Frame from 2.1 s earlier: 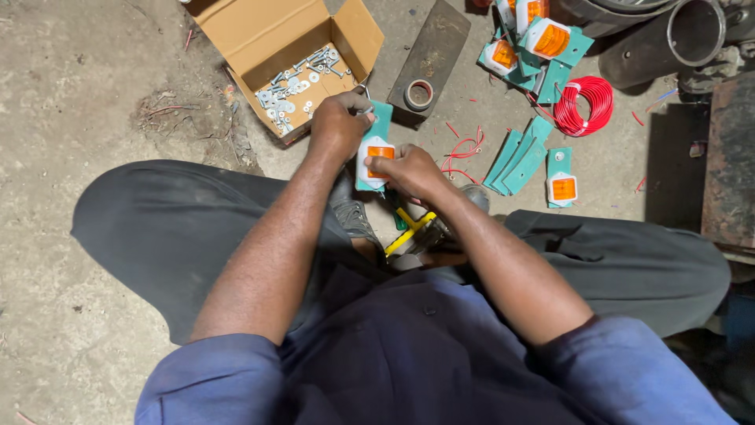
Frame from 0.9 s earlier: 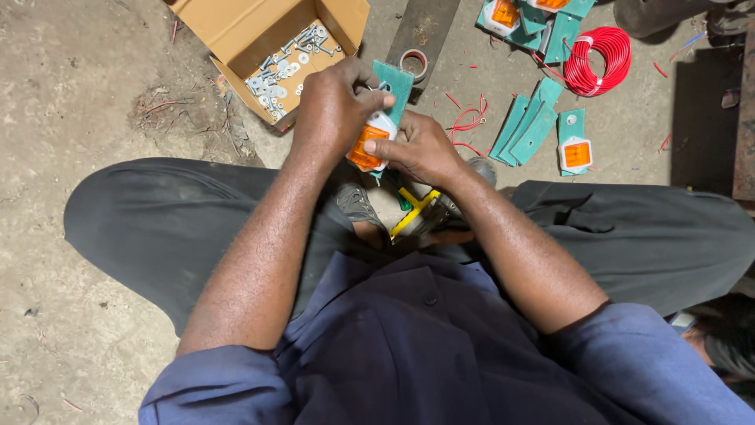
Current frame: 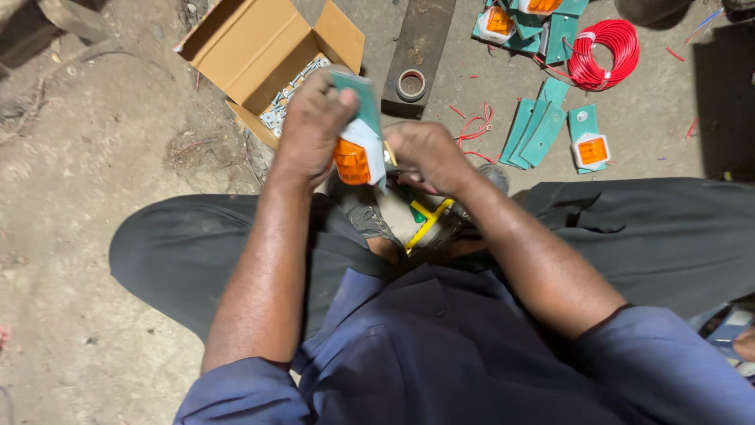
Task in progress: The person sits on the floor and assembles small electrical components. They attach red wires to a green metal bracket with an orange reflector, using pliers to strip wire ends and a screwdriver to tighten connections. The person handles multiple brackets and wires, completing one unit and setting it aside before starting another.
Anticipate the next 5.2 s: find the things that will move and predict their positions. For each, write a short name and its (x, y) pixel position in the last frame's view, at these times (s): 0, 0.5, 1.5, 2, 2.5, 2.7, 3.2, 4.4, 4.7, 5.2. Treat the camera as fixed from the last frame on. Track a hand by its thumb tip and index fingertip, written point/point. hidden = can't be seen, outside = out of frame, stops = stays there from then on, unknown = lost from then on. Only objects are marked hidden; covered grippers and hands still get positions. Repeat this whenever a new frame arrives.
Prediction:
green bracket with orange reflector: (359, 132) (299, 168) (295, 183) (307, 185) (309, 178) (305, 174) (311, 177) (344, 202) (346, 207) (349, 212)
small metal washer: hidden (382, 187) hidden hidden hidden hidden (367, 158) hidden hidden hidden
left hand: (357, 92)/(356, 80) (255, 126)/(276, 105) (270, 153)/(287, 132) (295, 159)/(302, 139) (293, 157)/(301, 139) (285, 146)/(287, 133) (297, 149)/(309, 140) (360, 201)/(351, 183) (364, 204)/(357, 183) (365, 211)/(359, 186)
right hand: (393, 139)/(378, 148) (378, 142)/(342, 158) (333, 151)/(332, 143) (325, 164)/(328, 151) (326, 166)/(324, 155) (328, 172)/(323, 153) (368, 155)/(362, 140) (372, 169)/(372, 159) (368, 172)/(364, 165) (373, 189)/(365, 165)

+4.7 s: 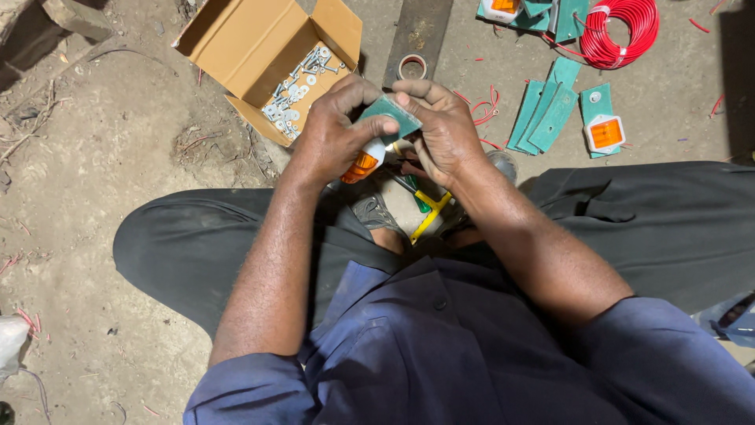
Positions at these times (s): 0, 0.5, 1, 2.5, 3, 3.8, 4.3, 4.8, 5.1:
green bracket with orange reflector: (376, 137) (382, 143) (348, 143) (368, 194) (377, 197) (377, 198) (393, 193) (578, 110) (590, 177)
left hand: (400, 127)/(389, 105) (402, 133)/(394, 105) (325, 108)/(345, 91) (360, 157)/(368, 118) (373, 157)/(379, 115) (365, 162)/(372, 123) (388, 148)/(390, 114) (403, 166)/(395, 142) (390, 160)/(383, 140)
right hand: (402, 93)/(397, 87) (411, 108)/(398, 87) (414, 116)/(406, 98) (395, 155)/(388, 139) (451, 110)/(438, 176) (447, 132)/(413, 181) (394, 159)/(393, 141) (588, 71)/(604, 67) (586, 153)/(583, 145)

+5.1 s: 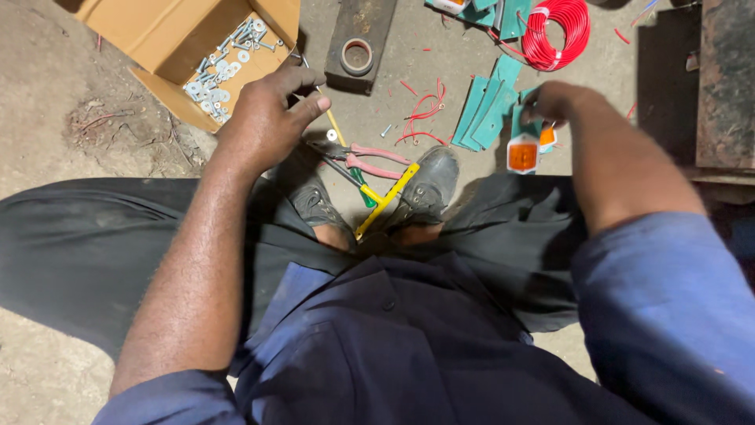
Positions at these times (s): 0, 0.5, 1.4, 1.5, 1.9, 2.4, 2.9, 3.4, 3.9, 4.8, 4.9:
green bracket with orange reflector: (525, 136) (457, 62) stops
green bracket with orange reflector: hidden hidden outside outside (301, 64) (298, 88) (303, 91) (290, 81) (283, 69) (315, 76) (313, 74)
left hand: (324, 103)/(316, 81) (325, 103)/(315, 77) (290, 84)/(285, 71) (291, 40)/(295, 35) (306, 62)/(293, 50) (299, 90)/(272, 70) (297, 100)/(285, 84) (280, 89)/(267, 79) (306, 90)/(300, 83) (307, 58)/(305, 58) (305, 56)/(302, 56)
right hand: (523, 120)/(521, 114) (521, 68)/(532, 44) outside outside (321, 47)/(311, 38) (297, 98)/(298, 94) (312, 91)/(313, 72) (305, 89)/(306, 93) (304, 85)/(304, 86) (384, 98)/(380, 94) (383, 94)/(381, 91)

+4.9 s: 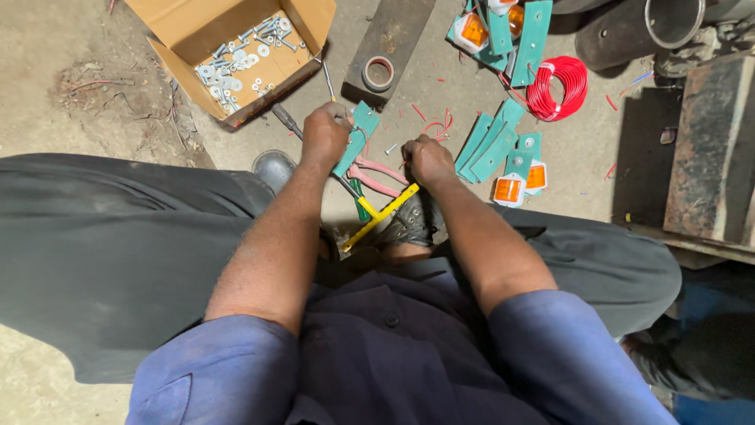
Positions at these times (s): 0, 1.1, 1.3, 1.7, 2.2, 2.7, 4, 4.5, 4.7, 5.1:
green bracket with orange reflector: (355, 136) (337, 109) (336, 96) (353, 108) (358, 109) (354, 100) (358, 121) (350, 133) (359, 129) (365, 129)
short red wire: hidden (370, 152) (366, 155) (396, 144) (391, 136) (374, 140) (355, 154) (316, 175) (348, 146) (364, 122)
left hand: (351, 120)/(348, 118) (322, 91)/(323, 85) (320, 97)/(318, 87) (344, 116)/(341, 106) (357, 119)/(349, 109) (350, 102)/(341, 101) (353, 138)/(353, 143) (324, 127)/(313, 123) (348, 115)/(339, 111) (363, 121)/(358, 113)
right hand: (411, 158)/(409, 155) (364, 134)/(359, 123) (358, 136)/(353, 125) (399, 121)/(402, 107) (392, 114)/(394, 101) (372, 126)/(372, 112) (363, 132)/(365, 132) (356, 148)/(360, 131) (354, 140)/(358, 147) (374, 149)/(369, 146)

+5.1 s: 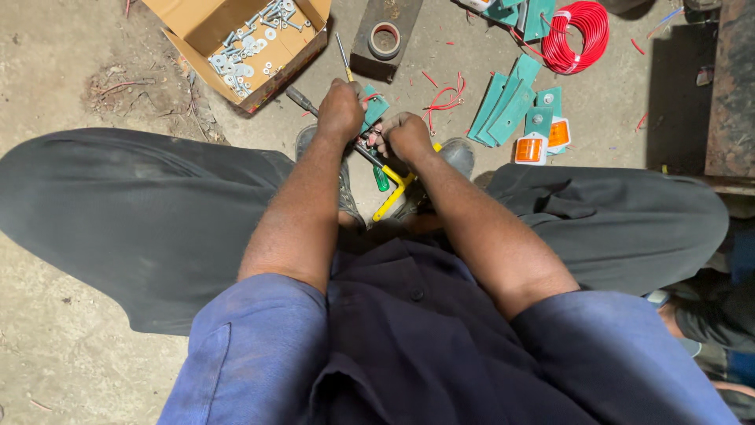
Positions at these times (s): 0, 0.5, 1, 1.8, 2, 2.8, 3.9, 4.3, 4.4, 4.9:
green bracket with orange reflector: (370, 110) (359, 102) (358, 103) (359, 95) (359, 95) (360, 94) (358, 90) stops
short red wire: (367, 100) (352, 97) (370, 122) (372, 125) (374, 122) (372, 124) (373, 116) stops
left hand: (367, 102)/(362, 94) (354, 98)/(343, 92) (366, 119)/(363, 120) (366, 120)/(376, 118) (371, 124)/(372, 123) (367, 116)/(375, 114) (368, 111)/(376, 107) (372, 113)/(377, 109) stops
right hand: (381, 129)/(376, 126) (383, 106)/(373, 92) (381, 124)/(374, 127) (381, 123)/(375, 123) (380, 122)/(375, 123) (376, 122)/(374, 125) (371, 110)/(369, 119) (372, 114)/(376, 124) (372, 115)/(376, 124) (380, 113)/(376, 117)

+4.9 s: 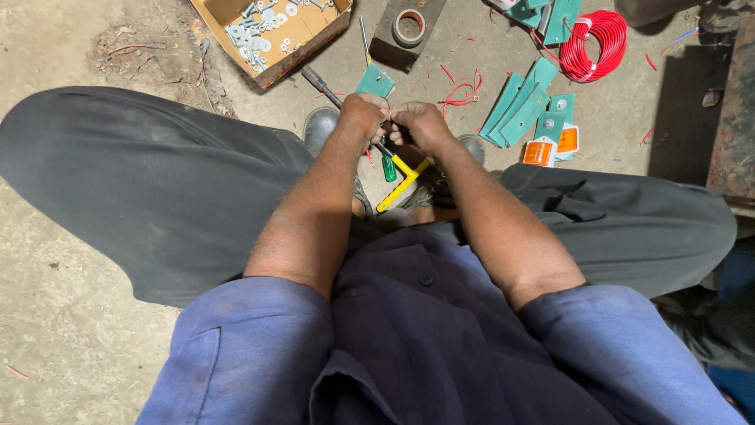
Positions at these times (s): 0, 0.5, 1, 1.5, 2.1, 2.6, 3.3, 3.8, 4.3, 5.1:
green bracket with orange reflector: (374, 86) (373, 85) (375, 86) (378, 84) (380, 81) (382, 81) (384, 81) stops
short red wire: (386, 118) (385, 118) (386, 123) (387, 123) (376, 143) (378, 144) (386, 117) (393, 115) (401, 111) (396, 109)
left hand: (386, 108)/(388, 110) (384, 109)/(387, 108) (387, 109)/(391, 110) (386, 107)/(391, 112) (389, 106)/(395, 111) (391, 103)/(396, 107) (377, 103)/(388, 101) (390, 98)/(398, 98) (393, 105)/(402, 101) (387, 103)/(395, 98)
right hand: (392, 113)/(387, 118) (392, 112)/(387, 116) (393, 104)/(391, 115) (398, 113)/(397, 108) (392, 114)/(396, 106) (395, 109)/(397, 105) (390, 117)/(389, 115) (399, 96)/(393, 105) (406, 107)/(403, 113) (400, 105)/(396, 116)

